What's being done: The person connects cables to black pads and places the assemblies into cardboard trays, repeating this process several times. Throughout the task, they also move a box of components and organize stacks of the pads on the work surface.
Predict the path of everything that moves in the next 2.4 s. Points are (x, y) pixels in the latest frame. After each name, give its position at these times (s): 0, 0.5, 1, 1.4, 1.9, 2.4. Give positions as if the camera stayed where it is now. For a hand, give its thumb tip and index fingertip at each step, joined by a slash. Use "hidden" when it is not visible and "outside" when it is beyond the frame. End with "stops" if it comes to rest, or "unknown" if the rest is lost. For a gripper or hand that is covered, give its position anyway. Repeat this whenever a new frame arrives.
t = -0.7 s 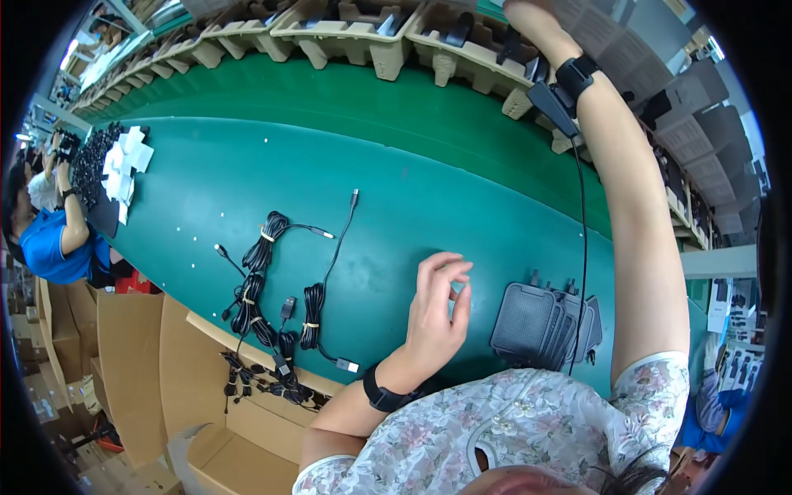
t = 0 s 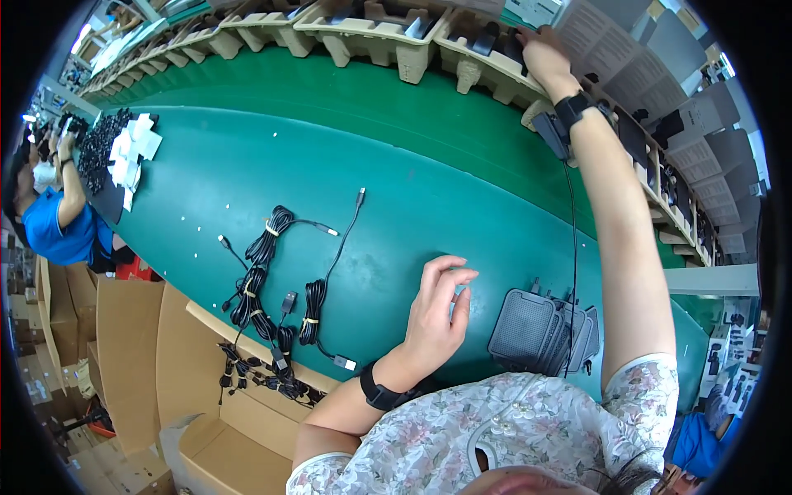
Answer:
bundled black USB cable: (313, 309) (313, 309) (387, 257) (508, 269) (494, 278) (494, 283)
left hand: (462, 290)/(468, 275) (449, 352)/(453, 342) (457, 391)/(453, 363) (474, 445)/(465, 418) (468, 397)/(470, 391) (467, 382)/(471, 366)
right hand: (518, 35)/(520, 26) (266, 349)/(235, 337) (341, 393)/(336, 376) (466, 433)/(448, 412) (467, 438)/(459, 418) (481, 394)/(475, 369)

